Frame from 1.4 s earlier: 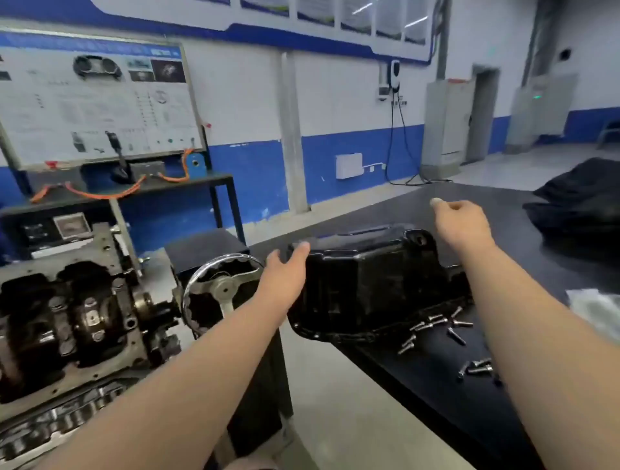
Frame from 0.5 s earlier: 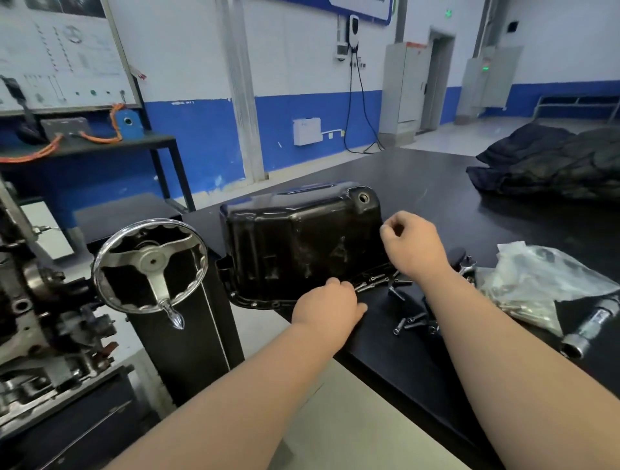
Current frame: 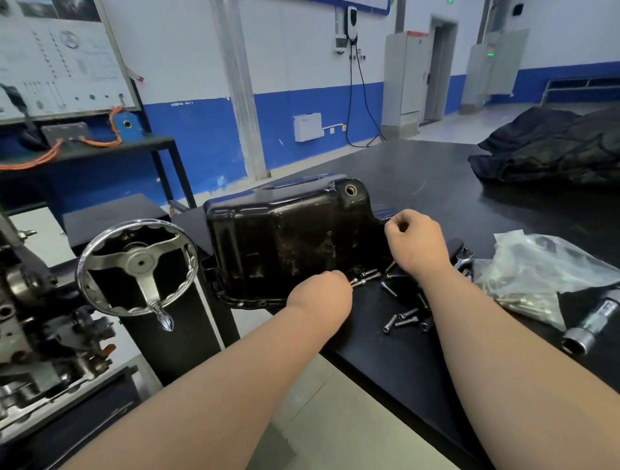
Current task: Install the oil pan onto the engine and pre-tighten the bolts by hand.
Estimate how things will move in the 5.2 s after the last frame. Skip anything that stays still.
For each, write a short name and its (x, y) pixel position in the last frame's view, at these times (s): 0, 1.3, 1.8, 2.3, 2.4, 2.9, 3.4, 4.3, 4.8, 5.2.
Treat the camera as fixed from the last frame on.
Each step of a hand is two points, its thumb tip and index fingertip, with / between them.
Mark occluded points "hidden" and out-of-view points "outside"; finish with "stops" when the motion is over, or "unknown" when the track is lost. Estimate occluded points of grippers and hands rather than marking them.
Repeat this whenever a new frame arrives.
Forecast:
black oil pan: (294, 240) (294, 240) (294, 240) (294, 240) (295, 239) (126, 169) outside outside outside outside
handful of silver bolts: (355, 283) (362, 279) (356, 263) hidden hidden hidden hidden hidden hidden outside
left hand: (336, 278)/(330, 284) (349, 276)/(347, 279) (361, 236)/(356, 257) (178, 196)/(195, 223) (196, 193)/(204, 238) outside/(11, 168) unknown
right hand: (392, 223)/(389, 231) (391, 223)/(387, 231) (389, 216)/(383, 224) (356, 151)/(350, 178) (344, 152)/(350, 183) (234, 98)/(227, 103) outside outside outside outside

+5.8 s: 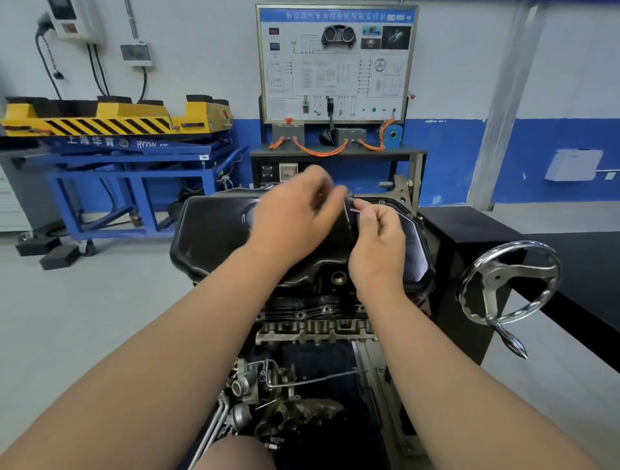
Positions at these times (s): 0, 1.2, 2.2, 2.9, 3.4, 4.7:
black oil pan: (300, 247) (317, 256) (306, 254) stops
silver bolt: (355, 210) (472, 293) (425, 294) stops
left hand: (340, 187)/(327, 196) (357, 203)/(338, 218) (355, 202)/(341, 218) stops
right hand: (365, 209)/(353, 207) (478, 288)/(468, 282) (424, 295)/(416, 289) (420, 291)/(425, 295) stops

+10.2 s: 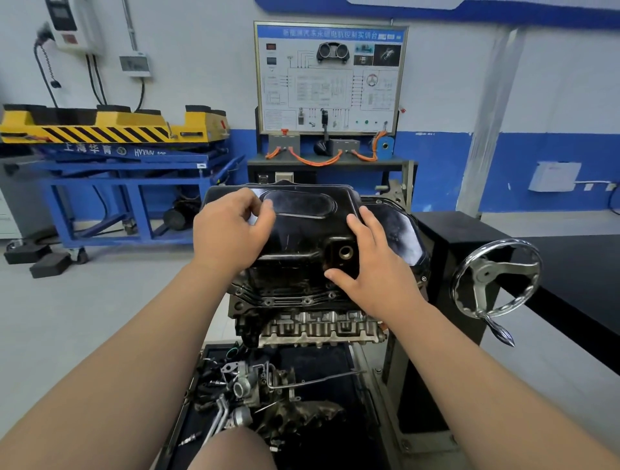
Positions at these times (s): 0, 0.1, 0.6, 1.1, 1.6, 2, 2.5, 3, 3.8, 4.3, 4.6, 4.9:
black oil pan: (315, 240) (314, 239) (311, 246) (306, 254) (305, 250) (305, 254) (303, 249) (303, 241) (298, 252) (300, 239) (300, 241) (301, 251)
silver bolt: hidden hidden hidden hidden (331, 294) (316, 312) (318, 310) (315, 303) (310, 313) (330, 288) (326, 291) (323, 307)
left hand: (266, 200)/(258, 218) (267, 200)/(257, 219) (269, 219)/(248, 185) (260, 242)/(238, 183) (272, 235)/(272, 217) (269, 238)/(273, 225) (273, 225)/(274, 219) (277, 211)/(279, 209) (277, 233)/(279, 231) (279, 217)/(279, 221) (277, 219)/(278, 224) (278, 234)/(277, 238)
right hand: (326, 270)/(350, 212) (325, 271)/(348, 212) (263, 217)/(257, 217) (246, 234)/(257, 253) (341, 295)/(339, 303) (314, 310)/(318, 308) (317, 312)/(320, 309) (316, 305)/(319, 301) (307, 320)/(311, 324) (336, 292)/(334, 296) (329, 291)/(328, 297) (324, 308)/(324, 306)

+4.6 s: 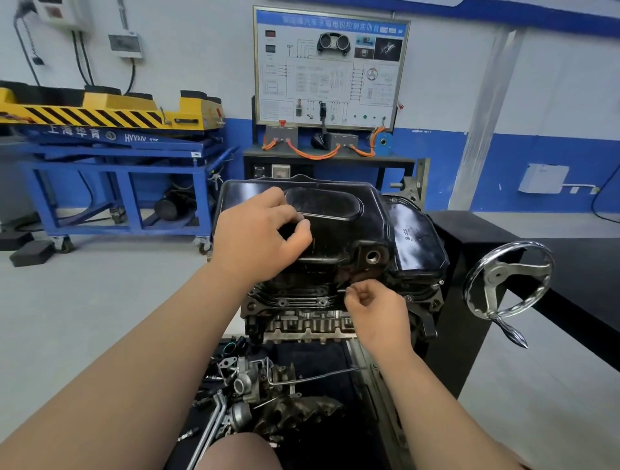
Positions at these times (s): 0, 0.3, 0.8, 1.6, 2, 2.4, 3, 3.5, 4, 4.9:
silver bolt: (344, 290) (339, 306) (326, 309) (324, 303) (326, 306) stops
left hand: (305, 214)/(302, 219) (306, 230)/(302, 234) (302, 230)/(302, 234) (300, 231)/(298, 238) stops
right hand: (347, 290)/(346, 296) (340, 307)/(338, 304) (328, 307)/(327, 311) (318, 302)/(326, 309) (324, 312)/(315, 312) (324, 303)/(327, 320) (319, 305)/(321, 310) (324, 307)/(326, 325) (326, 307)/(330, 311) (322, 304)/(329, 319)

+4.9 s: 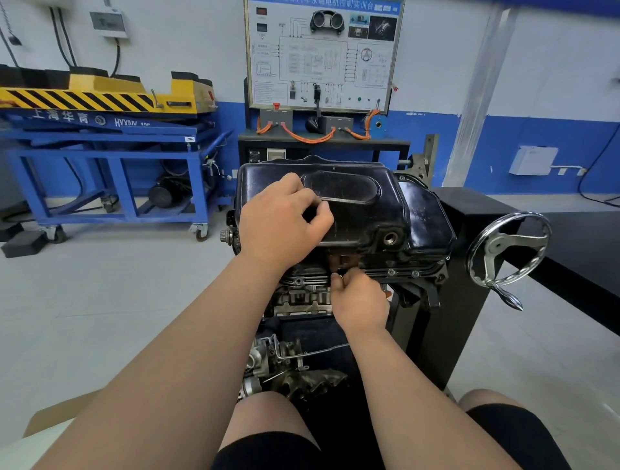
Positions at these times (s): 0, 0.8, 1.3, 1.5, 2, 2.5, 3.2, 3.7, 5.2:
left hand: (322, 197)/(318, 206) (320, 196)/(318, 205) (288, 179)/(301, 167) (211, 254)/(205, 226) (284, 300)/(307, 304) (289, 312)/(302, 310) (289, 299)/(303, 300) (303, 283)/(305, 289) (308, 279)/(313, 292)
right hand: (336, 273)/(343, 287) (337, 275)/(344, 281) (325, 277)/(344, 295) (328, 224)/(334, 249) (301, 342)/(299, 349) (306, 282)/(306, 284) (296, 272)/(297, 283) (289, 275)/(295, 298) (299, 277)/(300, 295)

